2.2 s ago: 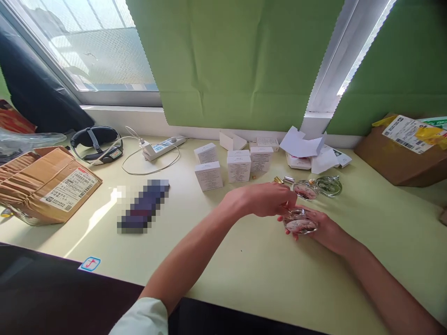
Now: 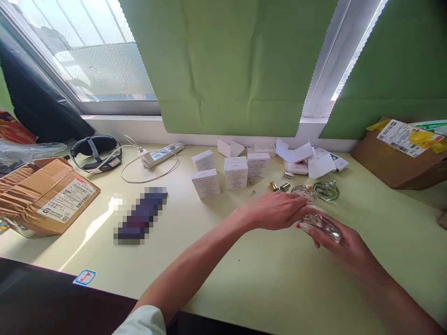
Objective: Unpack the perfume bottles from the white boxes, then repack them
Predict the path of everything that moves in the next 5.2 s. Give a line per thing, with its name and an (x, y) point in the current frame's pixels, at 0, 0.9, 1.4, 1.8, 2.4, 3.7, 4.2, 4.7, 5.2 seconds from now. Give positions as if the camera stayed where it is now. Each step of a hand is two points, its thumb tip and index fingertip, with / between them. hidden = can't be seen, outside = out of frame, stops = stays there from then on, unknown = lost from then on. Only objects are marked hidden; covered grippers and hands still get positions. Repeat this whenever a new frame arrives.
round pink perfume bottle: (321, 226) (317, 226) (314, 225) (311, 222) (308, 219) (356, 216) (336, 184) stops
white perfume box: (258, 165) (258, 165) (258, 165) (258, 165) (258, 165) (258, 165) (258, 165) (279, 179) (277, 223)
left hand: (313, 212)/(301, 216) (312, 212)/(304, 212) (299, 204)/(293, 221) (305, 208)/(295, 210) (301, 204)/(291, 211) (275, 197)/(280, 186) (257, 163)/(259, 157) (271, 171)/(270, 161) (259, 209)/(266, 198)
right hand: (309, 228)/(302, 214) (310, 225)/(300, 219) (310, 228)/(304, 206) (304, 222)/(295, 214) (299, 220)/(292, 211) (352, 215)/(340, 205) (333, 182)/(335, 177) (304, 200)/(300, 183) (282, 214)/(273, 207)

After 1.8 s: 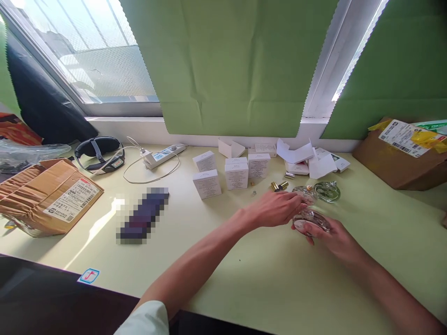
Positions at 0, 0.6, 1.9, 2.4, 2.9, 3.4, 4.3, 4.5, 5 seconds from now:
round pink perfume bottle: (312, 222) (308, 220) (357, 217) (337, 185) stops
white perfume box: (259, 166) (259, 166) (259, 166) (259, 166) (280, 180) (277, 224) (280, 227) stops
left hand: (306, 209)/(296, 211) (301, 205)/(291, 211) (276, 197)/(280, 186) (258, 163)/(260, 158) (271, 172)/(271, 162) (260, 210)/(267, 199) (259, 215)/(257, 203) (253, 208)/(255, 204) (264, 212)/(259, 216)
right hand: (304, 223)/(295, 215) (300, 221)/(292, 212) (353, 216)/(341, 206) (334, 182)/(336, 178) (304, 201)/(300, 184) (282, 214)/(274, 208) (286, 218)/(274, 209) stops

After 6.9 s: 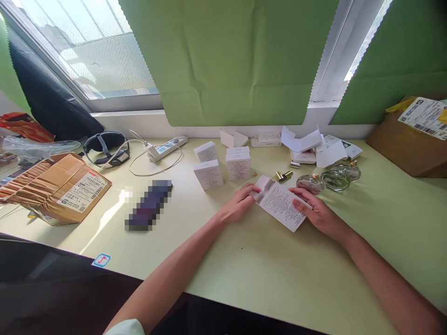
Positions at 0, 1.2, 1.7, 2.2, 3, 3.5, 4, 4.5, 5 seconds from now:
white perfume box: (284, 206) hidden (264, 157) stops
white cardboard insert: (259, 192) (274, 199) (270, 198) (285, 105) (252, 137) stops
round green-tinted perfume bottle: hidden (284, 219) (283, 219) (285, 226) (288, 202) (287, 216) (291, 215) (296, 208) (300, 190)
silver bottle cap: hidden (266, 212) (265, 211) (272, 232) (282, 182) (278, 164) (283, 165) stops
small silver sprayer piece: hidden hidden hidden hidden (282, 190) (283, 198) (291, 196) (268, 183) (268, 183)
left hand: (255, 199)/(262, 196) (255, 190)/(255, 186) (255, 195)/(263, 189) (263, 118)/(261, 123) (277, 171)/(269, 182) (281, 172)/(275, 171) (284, 197)/(288, 201) (261, 176)/(256, 186) (242, 164)/(245, 153)

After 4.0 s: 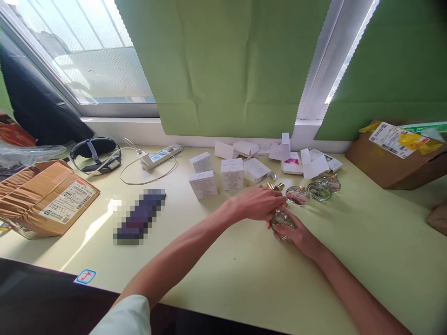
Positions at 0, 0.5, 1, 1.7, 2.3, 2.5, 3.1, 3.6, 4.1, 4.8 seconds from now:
round green-tinted perfume bottle: (282, 224) (286, 218) (290, 199) (295, 178) stops
small silver sprayer piece: (281, 207) (260, 194) stops
white perfume box: (232, 176) (232, 176) (232, 176) (232, 180) (261, 210) (269, 220) (272, 223) (272, 225) (272, 228) (274, 224)
left hand: (275, 208)/(279, 211) (254, 188)/(249, 198) (237, 176)/(239, 165) (237, 170)/(239, 167) (247, 188)/(250, 177) (253, 203)/(258, 195) (256, 215)/(262, 201) (257, 221)/(254, 206) (260, 226)/(249, 213) (255, 213)/(254, 204)
right hand: (274, 224)/(272, 221) (278, 220)/(275, 208) unknown

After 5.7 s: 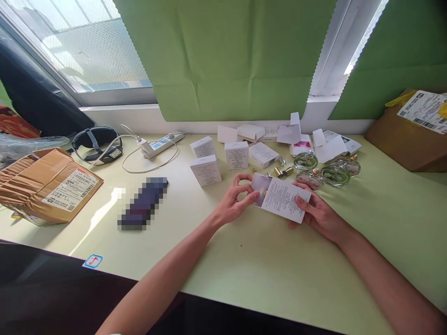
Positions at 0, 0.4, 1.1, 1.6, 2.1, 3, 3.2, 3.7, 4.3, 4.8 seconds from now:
white perfume box: (286, 200) (284, 200) (281, 209) (328, 228) (313, 191) (288, 132) stops
white cardboard insert: hidden hidden (254, 201) (266, 207) (262, 206) (255, 142) stops
round dark floral perfume bottle: hidden hidden hidden (292, 223) (292, 223) (302, 221) (290, 216) (290, 217) (306, 213) (383, 191)
gold bottle cap: hidden hidden hidden hidden (273, 231) (290, 200) (283, 195) (273, 178) (268, 177) (265, 176)
left hand: (259, 195)/(255, 203) (261, 198)/(254, 184) (260, 196)/(260, 199) (252, 190)/(252, 194) (249, 195)/(258, 191) (290, 208)/(295, 199) (279, 197)/(283, 204) (273, 183)/(277, 178) (276, 196)/(276, 195) (234, 145)/(236, 134)
right hand: (296, 198)/(291, 187) (295, 199)/(290, 188) (290, 206)/(285, 194) (341, 222)/(330, 209) unknown

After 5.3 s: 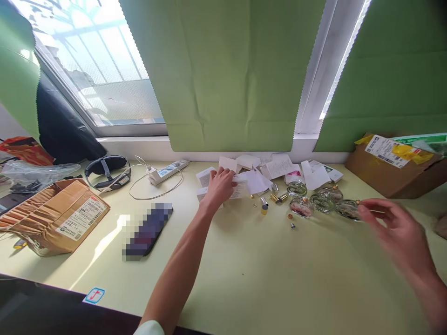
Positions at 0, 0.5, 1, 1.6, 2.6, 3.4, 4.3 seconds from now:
white perfume box: (238, 186) (276, 231) (275, 238) (273, 241) (275, 224) (276, 224) (273, 234)
left hand: (232, 182)/(236, 180) (279, 215)/(274, 218) (269, 222)/(277, 215) (261, 218)/(278, 207) (265, 219)/(266, 209) (274, 213)/(276, 208) (262, 208)/(258, 213)
right hand: (361, 210)/(364, 203) (277, 238)/(270, 229) (279, 248)/(267, 229) (280, 258)/(268, 237) (276, 238)/(272, 220) (276, 235)/(274, 219) (279, 245)/(270, 231)

